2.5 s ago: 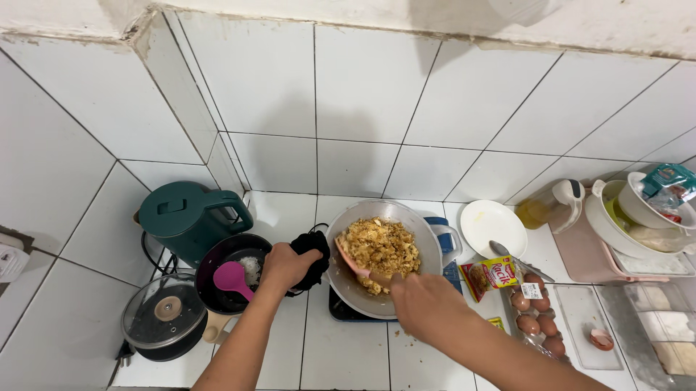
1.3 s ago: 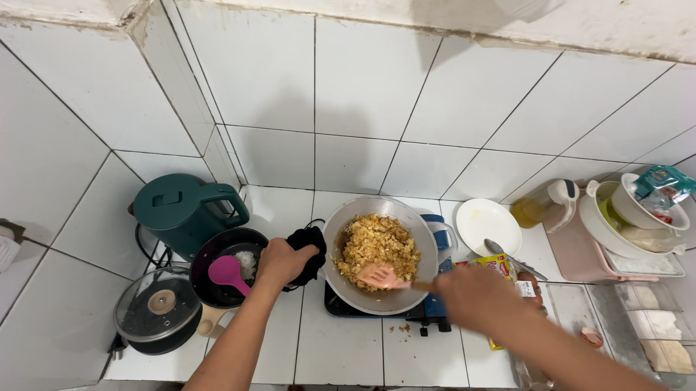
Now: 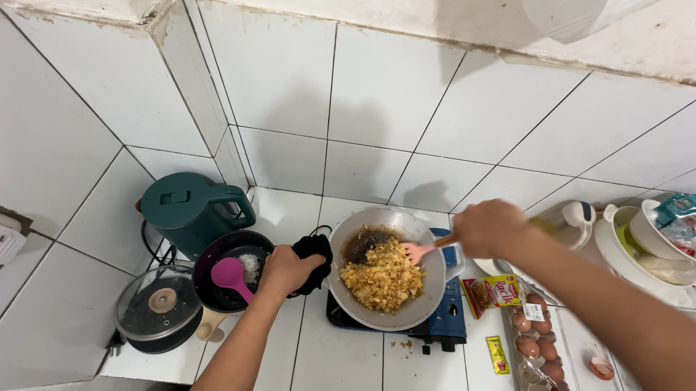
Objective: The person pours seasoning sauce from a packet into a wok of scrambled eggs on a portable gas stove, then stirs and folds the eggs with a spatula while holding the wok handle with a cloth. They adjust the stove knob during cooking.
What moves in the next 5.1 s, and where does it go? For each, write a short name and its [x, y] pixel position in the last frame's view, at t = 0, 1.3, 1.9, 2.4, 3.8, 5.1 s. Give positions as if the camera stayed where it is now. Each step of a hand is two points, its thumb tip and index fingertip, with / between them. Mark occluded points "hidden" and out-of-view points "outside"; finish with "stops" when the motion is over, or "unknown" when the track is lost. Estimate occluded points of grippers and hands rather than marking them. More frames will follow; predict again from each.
pink slotted spatula with wooden handle: [426, 249] [428, 301] [424, 259] [416, 292] [378, 232] [397, 278]
right hand: [473, 241]/[471, 241] [485, 303]/[455, 303] [483, 281]/[462, 277] [475, 308]/[474, 306] [426, 223]/[411, 221] [458, 325]/[423, 288]

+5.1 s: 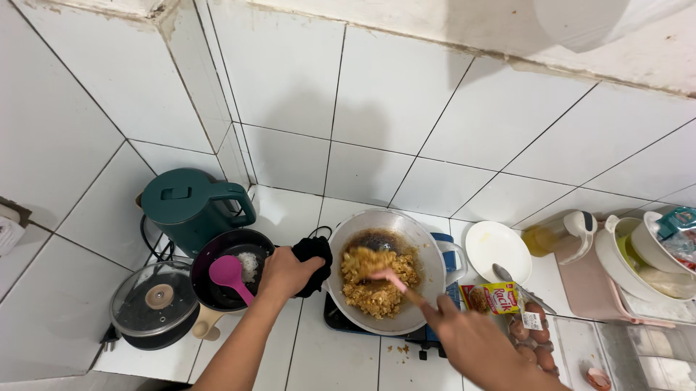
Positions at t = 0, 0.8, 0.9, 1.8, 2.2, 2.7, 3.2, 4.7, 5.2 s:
pink slotted spatula with wooden handle: [396, 281] [411, 268] [424, 270] [417, 287] [449, 239] [445, 277] [434, 250] [420, 265] [392, 252]
right hand: [456, 332]/[422, 293] [463, 304]/[431, 276] [484, 312]/[455, 291] [476, 331]/[430, 298] [497, 276]/[488, 259] [494, 326]/[480, 310] [476, 275]/[476, 270] [480, 294]/[440, 269] [446, 254]/[426, 251]

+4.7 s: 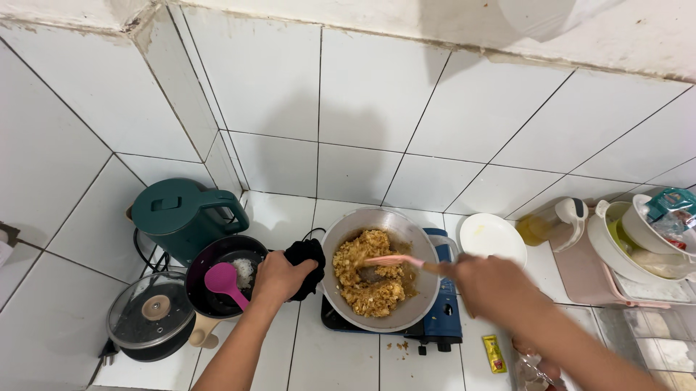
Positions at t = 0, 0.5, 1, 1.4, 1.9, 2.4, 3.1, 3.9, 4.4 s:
pink slotted spatula with wooden handle: [413, 261] [385, 249] [442, 285] [395, 284] [386, 300] [394, 305] [382, 303] [402, 296] [382, 270]
right hand: [474, 286]/[433, 264] [437, 249]/[418, 246] [487, 283]/[492, 279] [427, 299]/[442, 309] [435, 336]/[410, 306] [444, 336]/[417, 313] [421, 316]/[419, 315] [439, 296]/[450, 295] [415, 292]/[422, 298]

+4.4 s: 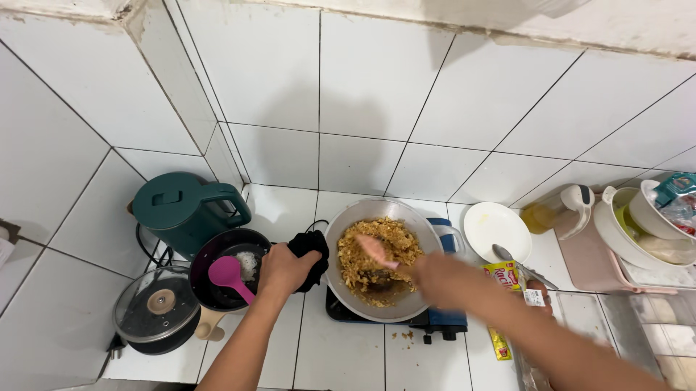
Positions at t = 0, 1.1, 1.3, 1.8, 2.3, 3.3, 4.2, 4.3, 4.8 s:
pink slotted spatula with wooden handle: [385, 261] [425, 239] [389, 226] [431, 214] [427, 212] [424, 256] [395, 307] [382, 287] [378, 273]
right hand: [419, 282]/[426, 288] [459, 251]/[457, 250] [440, 236]/[423, 228] [483, 225]/[478, 222] [475, 215]/[475, 217] [445, 252]/[487, 239] [441, 298]/[422, 305] [432, 287]/[400, 291] [423, 287]/[405, 281]

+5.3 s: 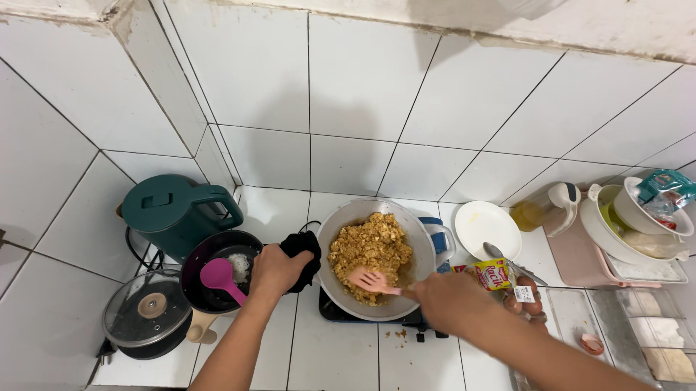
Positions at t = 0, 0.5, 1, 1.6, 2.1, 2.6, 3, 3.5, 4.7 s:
pink slotted spatula with wooden handle: [387, 289] [414, 221] [413, 226] [398, 257] [433, 225] [411, 257] [374, 289] [397, 251] [437, 253]
right hand: [430, 300]/[432, 302] [439, 223]/[452, 220] [457, 226]/[458, 223] [452, 263]/[452, 259] [463, 226]/[465, 226] [449, 250]/[463, 262] [413, 289]/[408, 291] [443, 258]/[408, 254] [471, 255]/[472, 247]

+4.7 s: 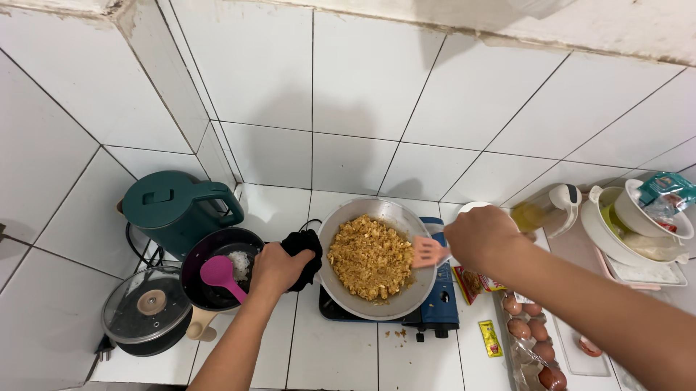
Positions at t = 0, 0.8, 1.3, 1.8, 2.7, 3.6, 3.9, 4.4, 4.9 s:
pink slotted spatula with wooden handle: [437, 253] [406, 233] [383, 235] [396, 245] [443, 250] [368, 281] [387, 290] [401, 246] [431, 275]
right hand: [472, 256]/[473, 248] [452, 232]/[447, 225] [429, 233]/[432, 233] [446, 269]/[422, 240] [461, 237]/[476, 215] [398, 287]/[407, 290] [421, 291]/[442, 299] [450, 254]/[429, 252] [460, 285]/[478, 271]

